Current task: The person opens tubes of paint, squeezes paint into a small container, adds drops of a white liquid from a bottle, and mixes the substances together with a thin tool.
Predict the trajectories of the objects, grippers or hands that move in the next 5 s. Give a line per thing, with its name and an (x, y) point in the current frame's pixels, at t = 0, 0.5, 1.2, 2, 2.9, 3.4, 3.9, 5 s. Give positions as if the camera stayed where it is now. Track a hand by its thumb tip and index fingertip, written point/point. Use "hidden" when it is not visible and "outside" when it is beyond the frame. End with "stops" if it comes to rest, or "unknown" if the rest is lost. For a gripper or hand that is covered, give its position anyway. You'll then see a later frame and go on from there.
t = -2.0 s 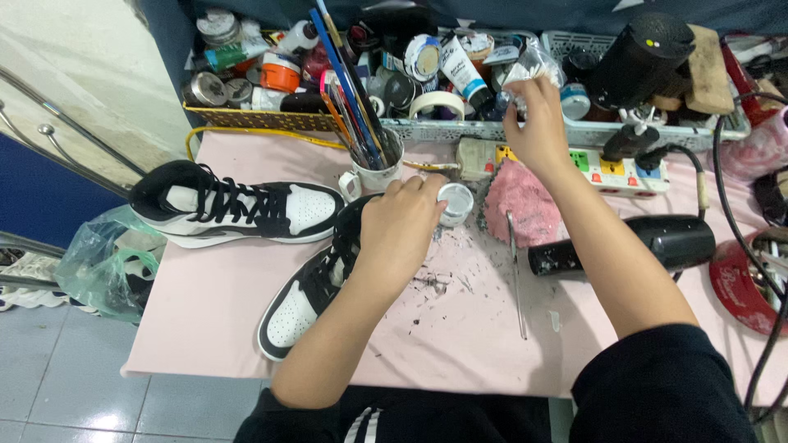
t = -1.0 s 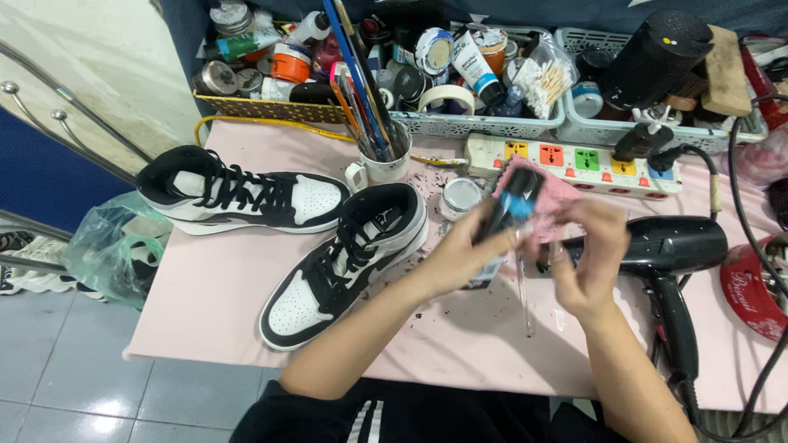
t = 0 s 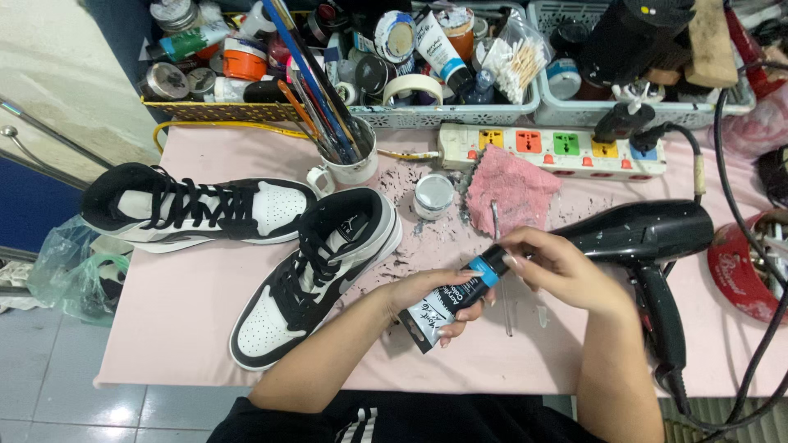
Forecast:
black acrylic paint tube with blue band: (452, 302) (441, 293) (454, 250) (462, 266) (472, 272) (468, 303) (457, 279) (462, 276)
black paint tube cap: (497, 257) (532, 230) (524, 210) stops
left hand: (467, 273)/(489, 302) (450, 259)/(478, 291) (469, 269)/(466, 237) (473, 287)/(476, 247) (488, 290)/(485, 257) (480, 282)/(502, 283) (462, 259)/(476, 255) (474, 262)/(481, 252)
right hand: (513, 268)/(499, 248) (538, 250)/(537, 220) (522, 213)/(549, 171) (497, 275)/(496, 256) (500, 257)/(505, 263) (550, 248)/(551, 248) (570, 199)/(573, 201) (577, 73)/(578, 53)

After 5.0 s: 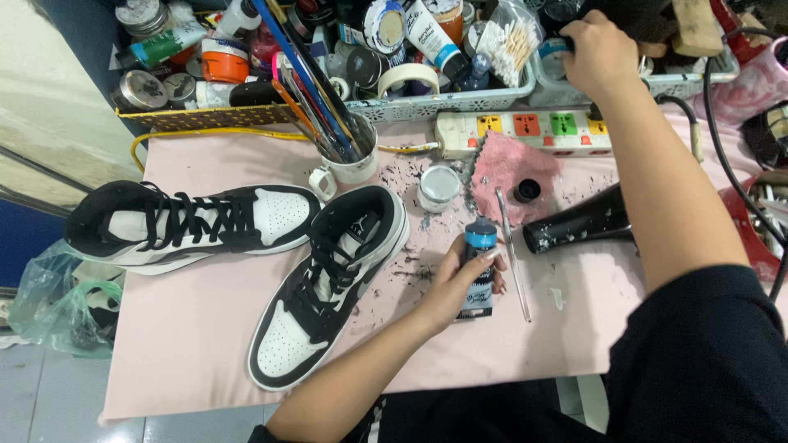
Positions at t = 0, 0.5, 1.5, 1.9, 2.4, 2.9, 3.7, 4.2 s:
black acrylic paint tube with blue band: (477, 271) (477, 264) (450, 251) (460, 242) (456, 259) (460, 257) (468, 251) (467, 245)
small dark mixing jar: (555, 57) (549, 97) (527, 226) (498, 254) (497, 265) stops
left hand: (488, 255)/(493, 244) (488, 252)/(490, 244) (452, 237)/(460, 222) (478, 264)/(466, 221) (463, 282)/(448, 253) (464, 278)/(448, 254) (461, 268)/(451, 249) (441, 256)/(437, 251)
right hand: (567, 55)/(567, 35) (555, 46)/(552, 29) (510, 246)/(530, 191) (494, 277)/(502, 214) (496, 286)/(496, 233) stops

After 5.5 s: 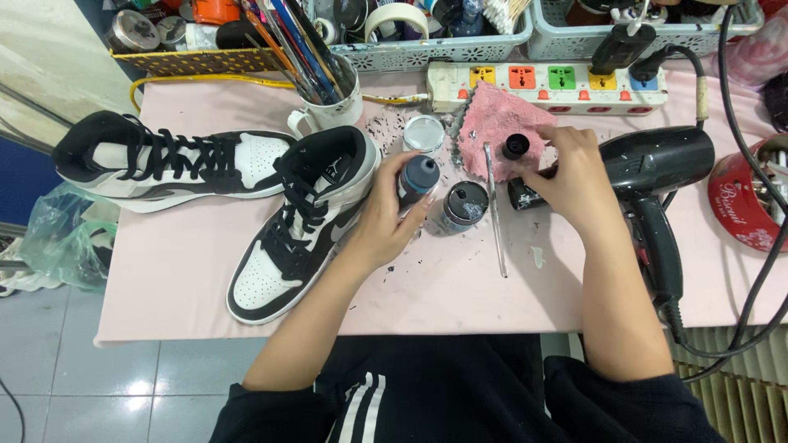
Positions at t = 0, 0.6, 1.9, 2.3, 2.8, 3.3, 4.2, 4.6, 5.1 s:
black acrylic paint tube with blue band: (415, 181) (428, 193) (444, 219) (454, 249) (456, 249) (432, 302) (427, 296) (430, 263) (439, 274)
black paint tube cap: (516, 146) (474, 167) (469, 198) (493, 244) (498, 233) (507, 273) (510, 265) (490, 216) (506, 231)
left hand: (430, 199)/(411, 153) (439, 213)/(428, 168) (455, 244)/(451, 195) (461, 281)/(477, 251) (463, 279)/(478, 249) (443, 259)/(466, 325) (459, 278)/(484, 307) (463, 249)/(468, 260) (469, 261)/(477, 271)
right hand: (526, 169)/(541, 131) (488, 187)/(485, 149) (486, 233)/(476, 186) (502, 262)/(474, 213) (490, 254)/(492, 205) (543, 306)/(520, 283) (537, 275)/(495, 257) (494, 234)/(478, 185) (498, 221)/(509, 217)

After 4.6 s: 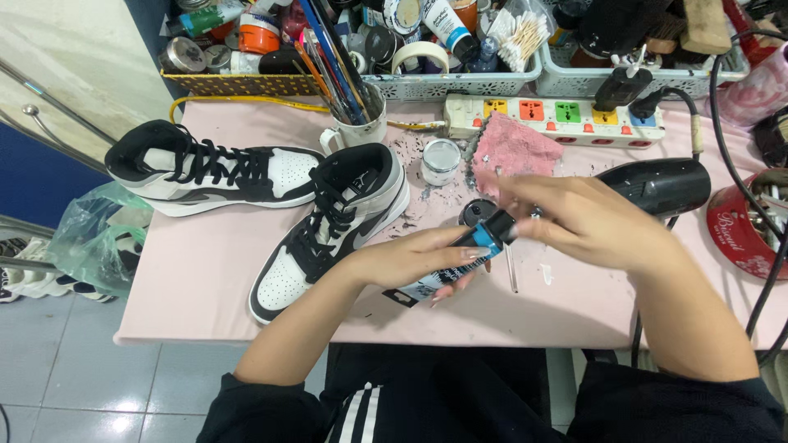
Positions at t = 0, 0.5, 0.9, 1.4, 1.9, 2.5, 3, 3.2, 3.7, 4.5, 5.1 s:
black acrylic paint tube with blue band: (443, 268) (451, 278) (444, 268) (460, 227) outside hidden hidden hidden hidden hidden hidden
black paint tube cap: (500, 226) (513, 244) (500, 233) (500, 209) (581, 9) hidden hidden hidden hidden hidden hidden
long black paintbrush: hidden hidden hidden hidden hidden hidden (383, 45) (466, 41) (596, 155) (585, 151) (356, 47)
left hand: (474, 256)/(478, 268) (480, 266)/(486, 278) (468, 258)/(476, 272) (466, 251)/(471, 227) (351, 148)/(328, 102) (339, 168)/(309, 139) (341, 133)/(319, 116) (343, 145)/(322, 120) (353, 162)/(332, 137) (365, 168)/(360, 147) (365, 176)/(364, 164)
right hand: (503, 243)/(488, 200) (505, 235)/(515, 233) (533, 284)/(490, 203) (511, 216)/(499, 204) (575, 14)/(588, 18) (401, 60)/(408, 49) (379, 57)/(392, 22) (481, 32)/(488, 11) (560, 160)/(578, 166) (579, 139)/(595, 143) (362, 72)/(370, 53)

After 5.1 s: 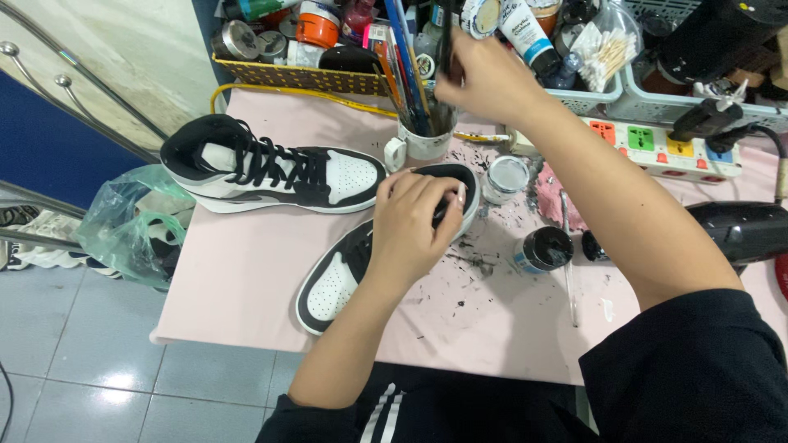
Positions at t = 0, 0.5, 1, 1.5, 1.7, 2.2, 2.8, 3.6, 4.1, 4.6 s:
small white bottle: hidden hidden (493, 27) (646, 155) (631, 206) (615, 276) (580, 292) (548, 253) (539, 245) (567, 219)
small black bottle cap: hidden hidden hidden (710, 148) (692, 186) (653, 268) (654, 295) (634, 259) (622, 282) (642, 288)
left hand: (458, 202)/(457, 189) (460, 204)/(459, 190) (461, 205)/(458, 189) (469, 200)/(468, 189) (506, 218)/(498, 189) (619, 303)/(611, 257) (597, 322)/(589, 295) (553, 279)/(559, 236) (529, 262)/(552, 230) (539, 220)/(573, 200)
right hand: (446, 80)/(458, 60) (444, 85)/(429, 60) (518, 13)/(522, 9) (713, 127)/(703, 137) (694, 182)/(688, 198) (663, 242)/(655, 274) (659, 322)/(663, 287) (632, 276)/(656, 254) (618, 297)/(630, 272) (636, 292)/(649, 270)

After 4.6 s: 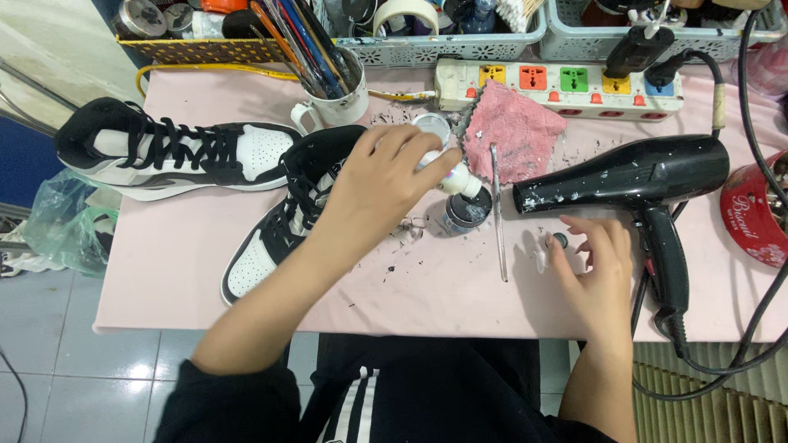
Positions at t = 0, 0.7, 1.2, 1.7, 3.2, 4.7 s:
small white bottle: (451, 175) (450, 170) (453, 169) (455, 167) (447, 196) (444, 194)
thin metal stirring tool: (499, 213) (496, 205) (523, 203) (542, 203) (544, 208) (584, 208)
left hand: (426, 179)/(452, 153) (443, 163)/(461, 153) (441, 160)/(462, 153) (438, 157)/(464, 148) (429, 192)/(453, 178) (419, 194)/(447, 179)
right hand: (553, 245)/(563, 220) (496, 237)/(506, 217) (508, 243)/(516, 222) (521, 236)/(522, 218) (525, 235)/(526, 221) (585, 213)/(576, 211)

